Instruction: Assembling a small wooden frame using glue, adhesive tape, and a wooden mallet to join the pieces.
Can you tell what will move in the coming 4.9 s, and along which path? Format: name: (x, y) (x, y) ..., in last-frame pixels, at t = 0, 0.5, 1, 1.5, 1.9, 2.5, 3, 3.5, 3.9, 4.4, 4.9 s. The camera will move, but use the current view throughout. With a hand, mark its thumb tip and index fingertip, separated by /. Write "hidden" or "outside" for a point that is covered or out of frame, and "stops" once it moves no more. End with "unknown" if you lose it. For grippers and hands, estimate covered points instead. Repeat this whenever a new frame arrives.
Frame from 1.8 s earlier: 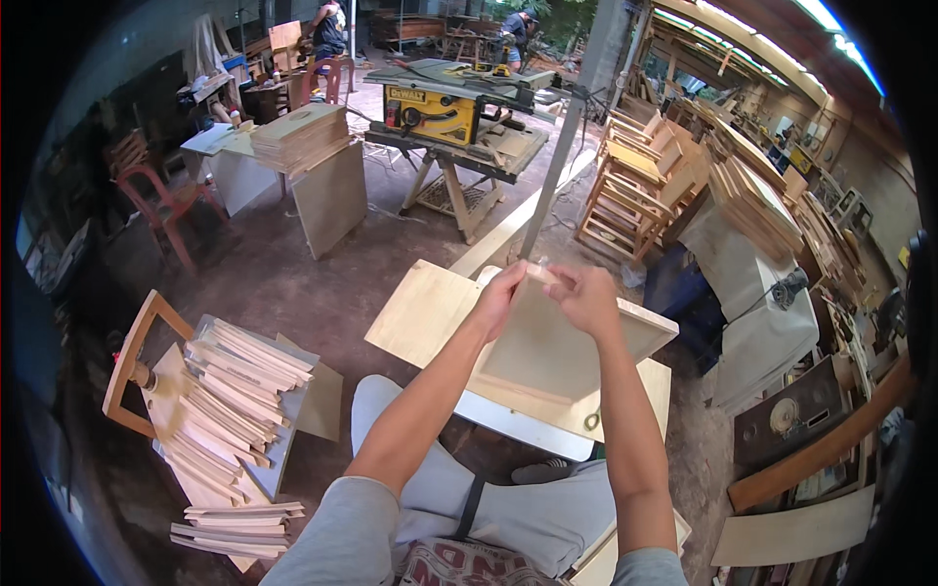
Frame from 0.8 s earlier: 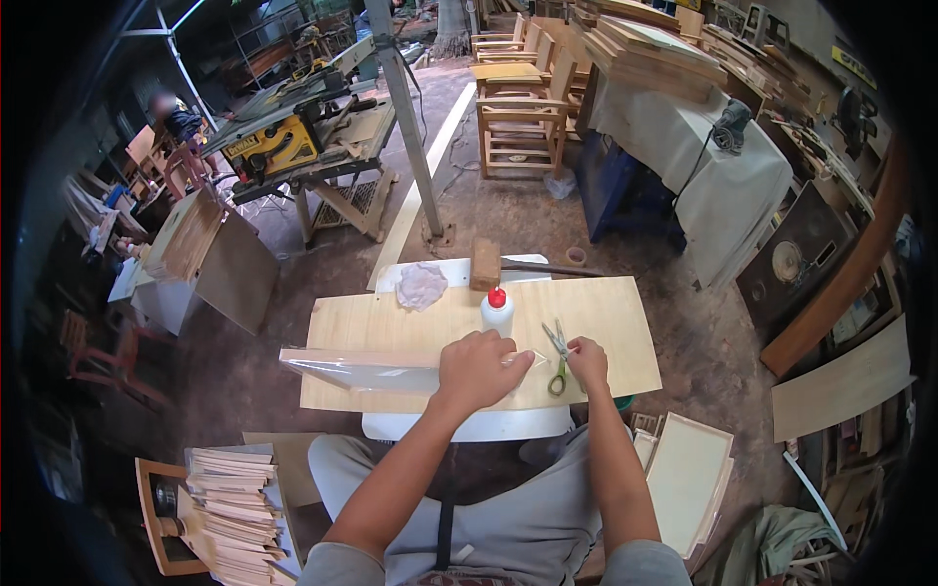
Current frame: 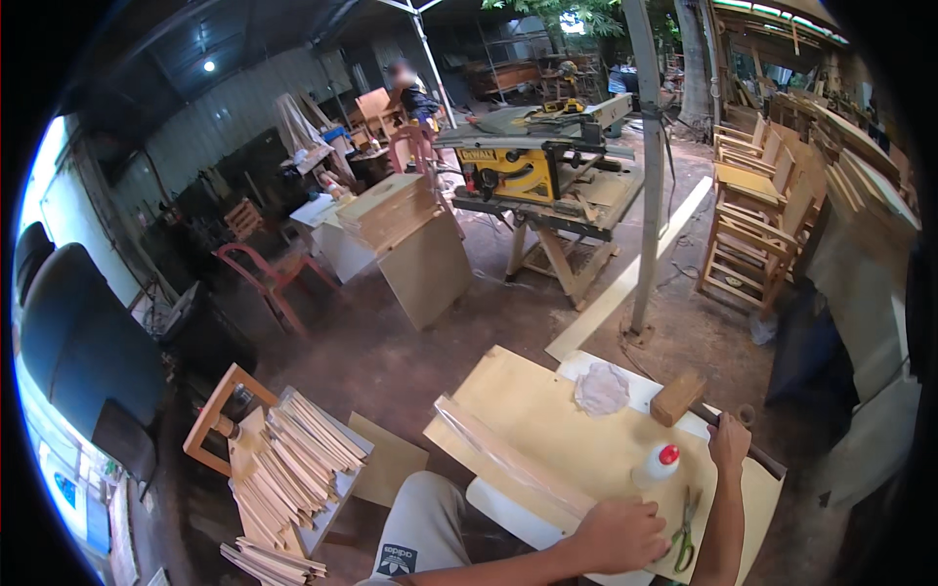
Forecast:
wooden frame with plywood panel: (520, 472) (528, 472) (527, 475) (533, 476) (552, 484) (549, 456) (575, 478) (548, 485) stops
wooden mallet: (680, 398) outside outside (752, 492) (710, 410) (564, 474) stops
left hand: (661, 543)/(646, 536) (614, 533)/(618, 495) (609, 538)/(613, 498) (617, 536)/(628, 495) (626, 559)/(636, 522) (439, 347)/(496, 373) (501, 372)/(532, 381) (498, 379)/(526, 383) (497, 378)/(520, 385) (492, 390)/(515, 398) (497, 391)/(518, 399)
right hand: (712, 429)/(722, 419) (719, 571)/(742, 537) outside/(727, 560) (746, 529)/(770, 497) (703, 458)/(712, 445) (735, 432)/(723, 388) (613, 479)/(634, 454) (535, 450)/(536, 414) (538, 442)/(540, 411) (536, 458)/(538, 428) (537, 454)/(541, 426)

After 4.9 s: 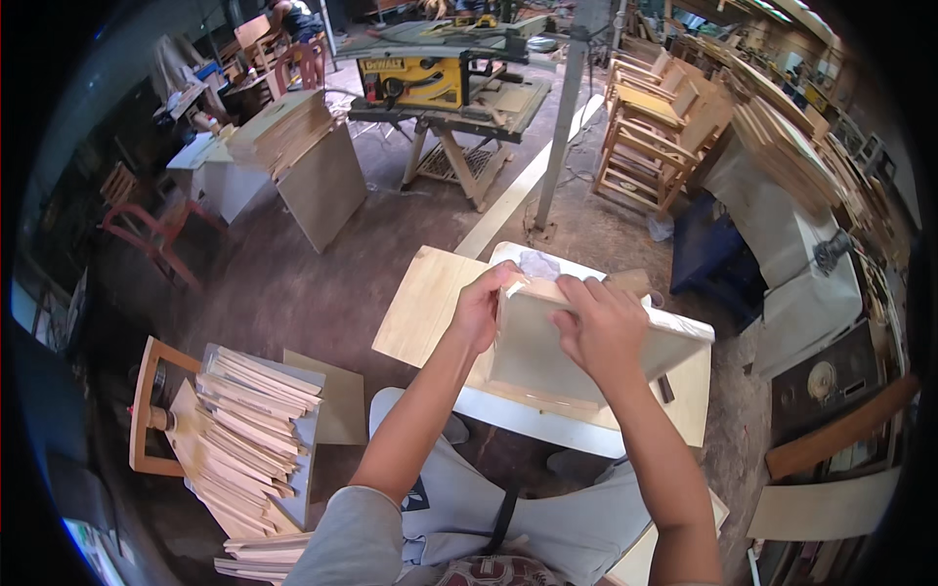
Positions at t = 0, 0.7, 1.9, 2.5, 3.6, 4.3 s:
wooden frame with plywood panel: (572, 346) (583, 359) (581, 361) (565, 368) (564, 367) (568, 360)
wooden mallet: (630, 284) (631, 291) (684, 166) (584, 231) (574, 261) (635, 229)
left hand: (499, 269)/(517, 275) (473, 278)/(498, 287) (496, 272)/(515, 281) (504, 276)/(523, 282) (507, 275)/(527, 277) (511, 272)/(533, 281)
right hand: (557, 318)/(564, 287) (653, 390)/(662, 384) (778, 318)/(776, 276) (728, 354)/(725, 297) (703, 361)/(696, 309) (737, 343)/(735, 297)

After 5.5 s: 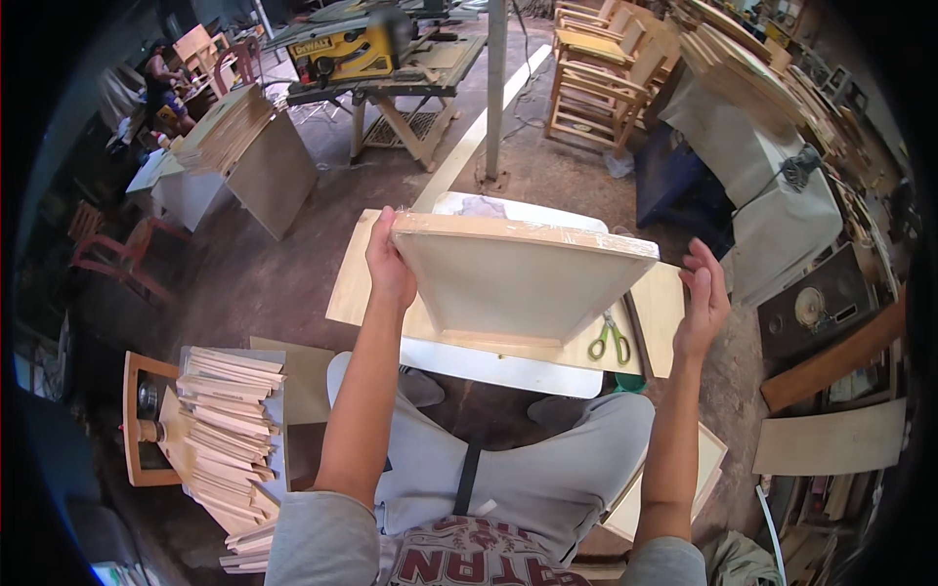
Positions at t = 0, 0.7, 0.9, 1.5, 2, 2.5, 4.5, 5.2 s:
wooden frame with plywood panel: (516, 281) (503, 299) (495, 315) (503, 326) (518, 285) (513, 287) (431, 370) (509, 231)
green-handled scissors: (608, 335) (608, 335) (608, 335) (608, 335) (608, 335) (605, 327) (641, 230) (638, 339)
roll of clear tape: hidden (624, 234) (624, 234) (624, 234) (624, 234) (624, 234) (623, 215) (616, 312)
left hand: (378, 208)/(414, 210) (357, 228)/(388, 233) (355, 241)/(384, 239) (337, 242)/(369, 221) (370, 195)/(391, 181) (361, 204)/(381, 195) (278, 245)/(290, 246) (367, 181)/(379, 170)
right hand: (692, 266)/(690, 243) (683, 308)/(681, 272) (655, 281)/(652, 272) (625, 312)/(620, 309) (658, 361)/(656, 356) (603, 349)/(614, 349) (650, 238)/(656, 242) (658, 362)/(668, 349)

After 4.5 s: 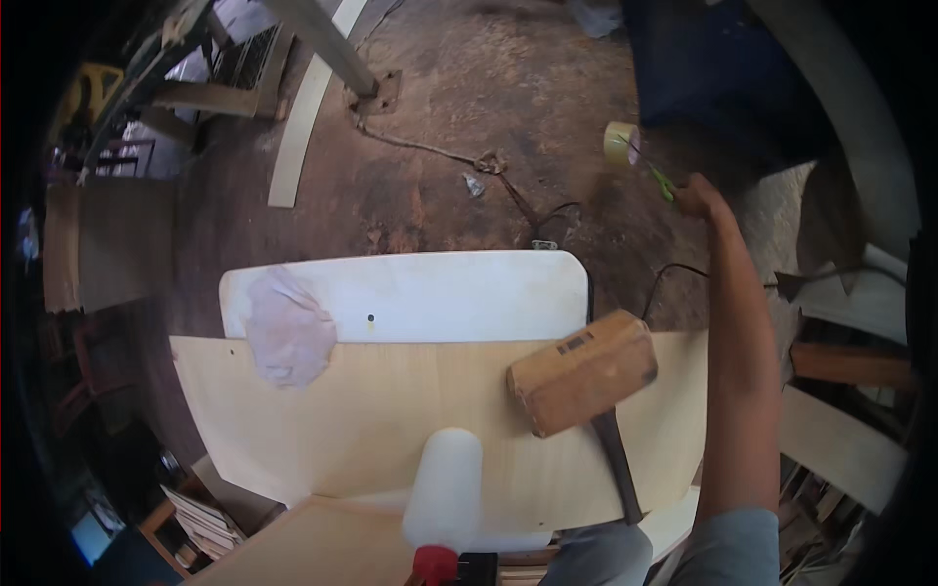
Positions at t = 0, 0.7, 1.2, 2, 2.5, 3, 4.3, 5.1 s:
wooden frame with plywood panel: (337, 545) (289, 572) outside outside outside stops
green-handled scissors: (657, 173) (600, 542) (605, 457) (533, 522) stops
roll of clear tape: (621, 144) (560, 535) (540, 473) hidden hidden hidden hidden hidden
left hand: (158, 583)/(160, 570) outside/(134, 564) unknown
right hand: (675, 195)/(684, 198) (621, 563)/(642, 551) (620, 488)/(630, 468) unknown

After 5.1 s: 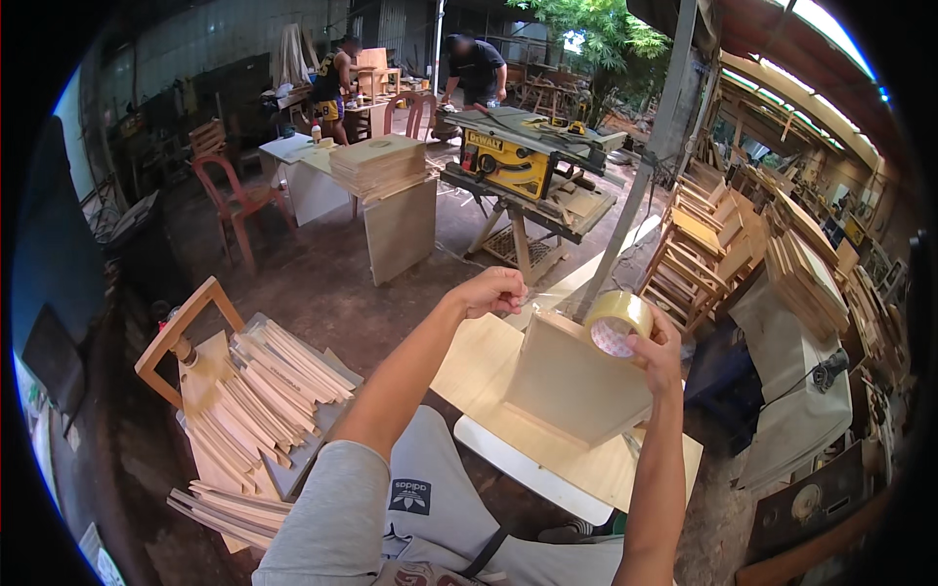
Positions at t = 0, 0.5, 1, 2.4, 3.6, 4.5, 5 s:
wooden frame with plywood panel: (579, 381) (579, 381) (579, 381) (589, 379) (608, 388) (577, 432) (569, 433)
roll of clear tape: (619, 324) (612, 323) (615, 319) (696, 396) (687, 389) (541, 353) (640, 424)
left hand: (524, 291)/(516, 292) (523, 303)/(514, 306) (510, 278)/(523, 276) (555, 286)/(565, 283) (681, 362)/(684, 351) (504, 342)/(518, 337) (511, 342)/(522, 343)
right hand: (628, 341)/(634, 304) (624, 341)/(632, 304) (625, 336)/(632, 300) (712, 398)/(692, 369) (704, 386)/(717, 362) (535, 362)/(562, 330) (647, 419)/(631, 394)

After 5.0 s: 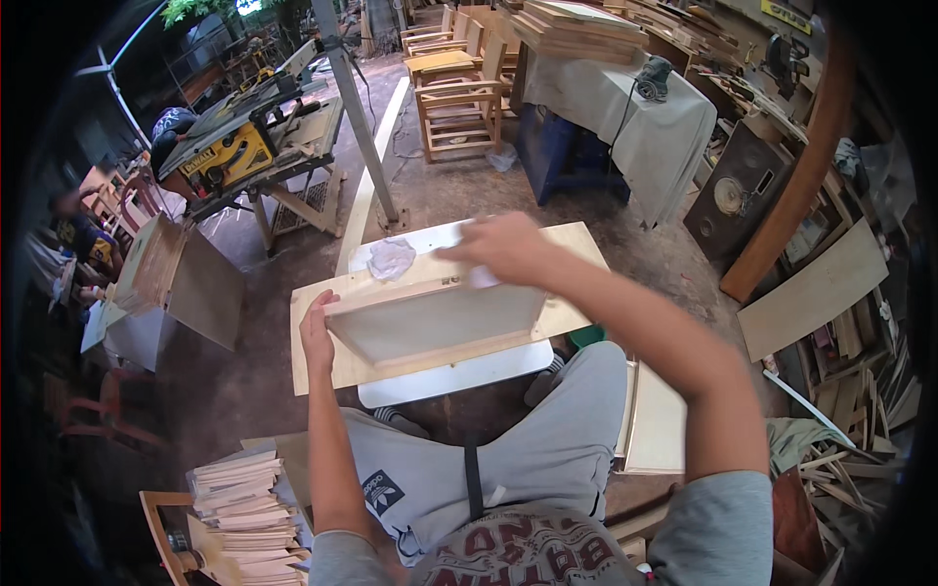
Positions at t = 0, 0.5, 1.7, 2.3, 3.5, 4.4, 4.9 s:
wooden frame with plywood panel: (440, 322) (448, 309) (430, 306) (400, 315) (442, 292) (468, 307) (459, 314)
roll of clear tape: (478, 267) (583, 277) (567, 187) (338, 244) (546, 244) (359, 254) (330, 303)
left hand: (314, 304)/(328, 293) (314, 305)/(329, 295) (489, 212)/(480, 199) (317, 270)/(326, 252) (355, 258)/(357, 239) (338, 276)/(346, 265) (320, 312)/(326, 294)
right hand: (478, 258)/(441, 251) (585, 278)/(557, 245) (584, 188)/(574, 146) (376, 227)/(319, 198) (553, 243)/(518, 203) (385, 244)/(360, 206) (331, 315)/(317, 274)

